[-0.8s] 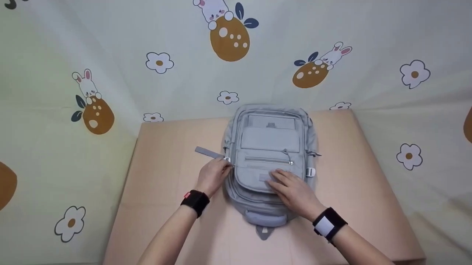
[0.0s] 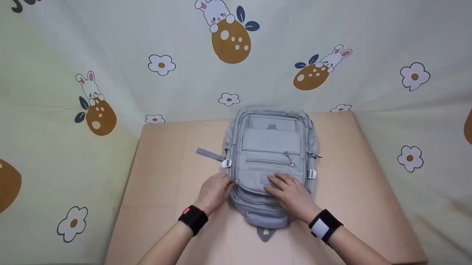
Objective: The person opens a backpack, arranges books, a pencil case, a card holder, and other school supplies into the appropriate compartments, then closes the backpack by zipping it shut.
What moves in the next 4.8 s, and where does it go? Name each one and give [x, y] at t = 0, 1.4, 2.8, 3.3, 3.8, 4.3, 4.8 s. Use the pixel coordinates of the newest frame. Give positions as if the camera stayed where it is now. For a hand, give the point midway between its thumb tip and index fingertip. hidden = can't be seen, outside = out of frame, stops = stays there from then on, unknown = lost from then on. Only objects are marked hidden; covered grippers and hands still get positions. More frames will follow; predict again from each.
left hand: [230, 185] [240, 198] [265, 203] [263, 202] [275, 206] [286, 203] [275, 201]
right hand: [266, 193] [292, 196] [296, 190] [300, 178] stops

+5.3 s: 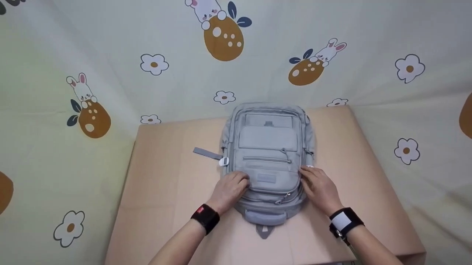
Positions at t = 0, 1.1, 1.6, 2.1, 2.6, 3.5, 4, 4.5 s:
left hand: [245, 186] [244, 186] [243, 186] [244, 186] [270, 189] [277, 188] [278, 190] unknown
right hand: [298, 179] [284, 200] [289, 199] [304, 185] [302, 185] [306, 179] [305, 160] unknown

